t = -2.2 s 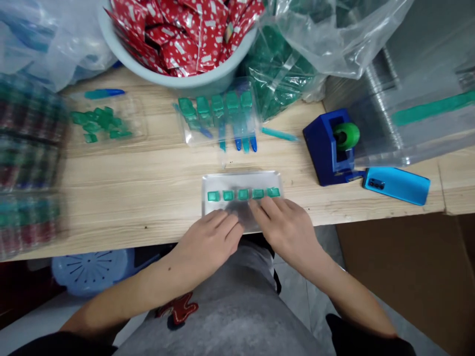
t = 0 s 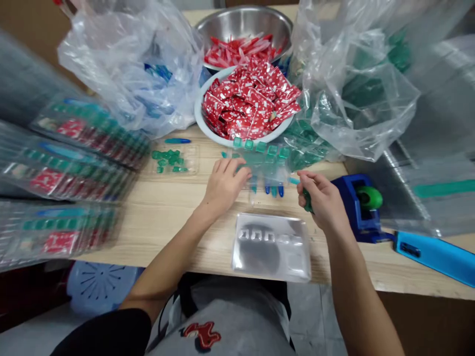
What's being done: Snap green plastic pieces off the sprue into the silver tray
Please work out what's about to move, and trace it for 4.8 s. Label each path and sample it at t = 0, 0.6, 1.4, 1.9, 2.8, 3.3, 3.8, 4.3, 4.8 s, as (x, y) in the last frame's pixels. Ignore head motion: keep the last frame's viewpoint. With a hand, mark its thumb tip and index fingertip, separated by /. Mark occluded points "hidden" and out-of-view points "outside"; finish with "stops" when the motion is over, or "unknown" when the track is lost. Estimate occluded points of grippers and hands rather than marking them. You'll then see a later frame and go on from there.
clear blister tray with five green caps: (260, 166) (254, 140) stops
small handful of green plastic caps: (308, 201) (311, 201) (291, 237) (287, 235) (289, 256) (285, 257) (320, 246) (300, 251) (277, 253)
green plastic cap: hidden hidden (277, 216) (272, 235) (260, 255) (260, 249) (240, 236) (243, 236) hidden
left hand: (249, 173)/(249, 172) (247, 163)/(248, 154) (273, 223)/(282, 211) (264, 247)/(269, 240) (266, 265)/(247, 261) (267, 262)/(255, 260) (242, 244)/(246, 235) (245, 242)/(251, 234) (259, 250)/(270, 235)
right hand: (296, 173)/(298, 176) (300, 173)/(295, 177) (295, 208)/(277, 202) (274, 238)/(274, 225) (268, 254)/(271, 259) (262, 251)/(267, 260) (302, 237)/(298, 231) (293, 250)/(288, 223) (273, 265)/(270, 215)

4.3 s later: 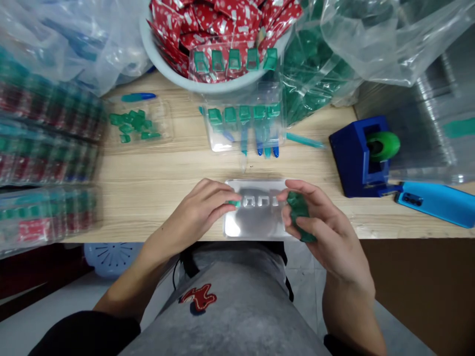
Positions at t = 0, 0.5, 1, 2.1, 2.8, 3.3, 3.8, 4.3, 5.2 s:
small handful of green plastic caps: (300, 215) (272, 220) (283, 224) (320, 230) (313, 217) (295, 213) (303, 230) (302, 234) (301, 242)
green plastic cap: hidden hidden (260, 213) (246, 202) (253, 203) hidden hidden hidden hidden
green plastic cap: hidden hidden hidden hidden (315, 228) (287, 224) (280, 231) (266, 225) (267, 228)
left hand: (237, 210)/(243, 200) (252, 218)/(264, 200) (254, 215)/(258, 204) (243, 209)/(255, 194) (255, 212)/(262, 199) (286, 228)/(297, 218) (267, 235)/(283, 219) (259, 223)/(268, 215) (261, 230)/(266, 222)
right hand: (292, 214)/(286, 184) (269, 232)/(263, 176) (261, 220)/(253, 206) (311, 202)/(301, 194) (315, 187)/(305, 185) (317, 192)/(290, 180) (278, 228)/(277, 217) (275, 231)/(264, 221) (267, 238)/(270, 241)

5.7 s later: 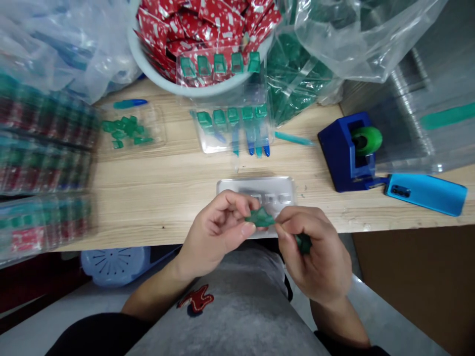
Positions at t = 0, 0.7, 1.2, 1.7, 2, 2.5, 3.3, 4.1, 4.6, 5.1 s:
small handful of green plastic caps: (303, 242) (366, 233) (357, 225) (346, 205) (341, 199) hidden hidden hidden hidden hidden
green plastic cap: (260, 218) (239, 202) (257, 202) stops
green plastic cap: hidden hidden hidden hidden hidden (302, 218) (293, 218) (270, 200) stops
left hand: (256, 225)/(247, 219) (231, 207)/(235, 206) (259, 207)/(265, 200) (259, 208)/(264, 195) (241, 198)/(252, 187) (285, 217)/(295, 199) (254, 208)/(264, 206) (231, 199)/(240, 193) (214, 197)/(225, 193) (210, 193)/(222, 189)
right hand: (277, 226)/(280, 237) (339, 199)/(346, 200) (332, 200)/(324, 196) (324, 184)/(327, 178) (323, 185)/(321, 185) (354, 188)/(278, 173) (316, 219)/(294, 200) (277, 194)/(274, 170) outside/(297, 5) outside

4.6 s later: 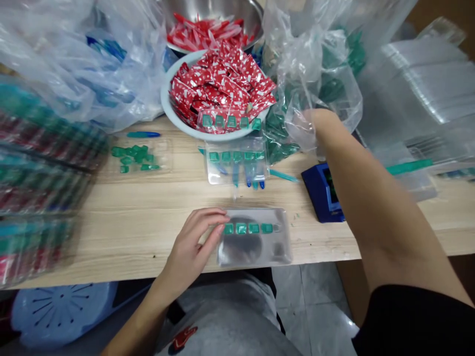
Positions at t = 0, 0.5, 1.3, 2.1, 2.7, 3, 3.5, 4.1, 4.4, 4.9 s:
green plastic cap: hidden (320, 87) (266, 236) (299, 230) (279, 233) (284, 239) (271, 276) (276, 228) stops
left hand: (219, 225)/(229, 222) (215, 222)/(226, 218) (256, 239)/(264, 233) (143, 149)/(135, 166) (255, 253)/(256, 248) (244, 248)/(244, 249) (269, 273)/(273, 270) (243, 248)/(244, 250) (256, 269)/(256, 267) (252, 256)/(246, 269)
right hand: (305, 68)/(283, 95) (337, 71)/(316, 91) (271, 242)/(265, 235) (302, 226)/(306, 220) (281, 235)/(284, 226) (282, 240)/(288, 237) (274, 284)/(273, 277) (274, 233)/(270, 230) (282, 239)/(285, 217) (295, 246)/(290, 238)

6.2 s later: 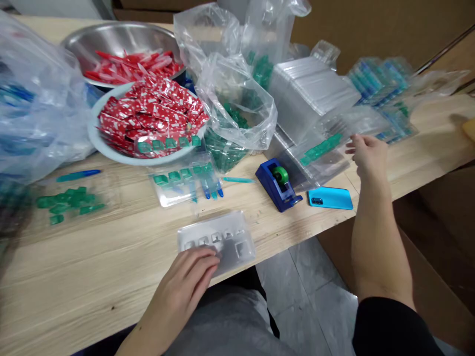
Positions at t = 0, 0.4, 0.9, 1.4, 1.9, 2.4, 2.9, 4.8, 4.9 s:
large bunch of green plastic caps: hidden hidden hidden hidden (241, 194) (215, 228) (209, 234) (225, 244) (225, 244)
green plastic cap: hidden hidden hidden hidden hidden hidden (185, 238) (193, 246) (196, 243)
left hand: (211, 269)/(222, 263) (220, 270)/(230, 266) (203, 270)/(213, 265) (192, 284)/(203, 281) (188, 236)/(197, 229) (196, 232)/(200, 217) (185, 240)/(178, 238) unknown
right hand: (361, 129)/(345, 139) (284, 101)/(277, 105) unknown

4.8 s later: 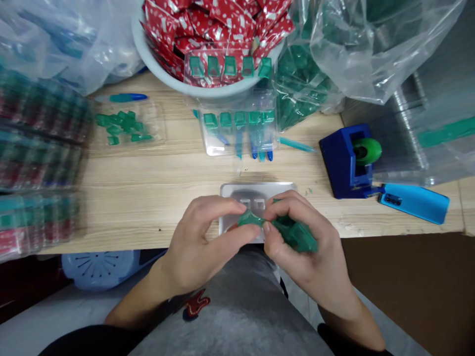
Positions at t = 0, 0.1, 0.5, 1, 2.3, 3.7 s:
large bunch of green plastic caps: (295, 232) (297, 233) (290, 234) (289, 235) (284, 224) (277, 236)
green plastic cap: (250, 219) (253, 215) (254, 228) (251, 223) (230, 204) hidden
right hand: (262, 224)/(266, 226) (261, 225)/(267, 228) (259, 226)/(265, 227) (252, 231)/(244, 214) (262, 215)/(259, 211) (262, 229)/(260, 225)

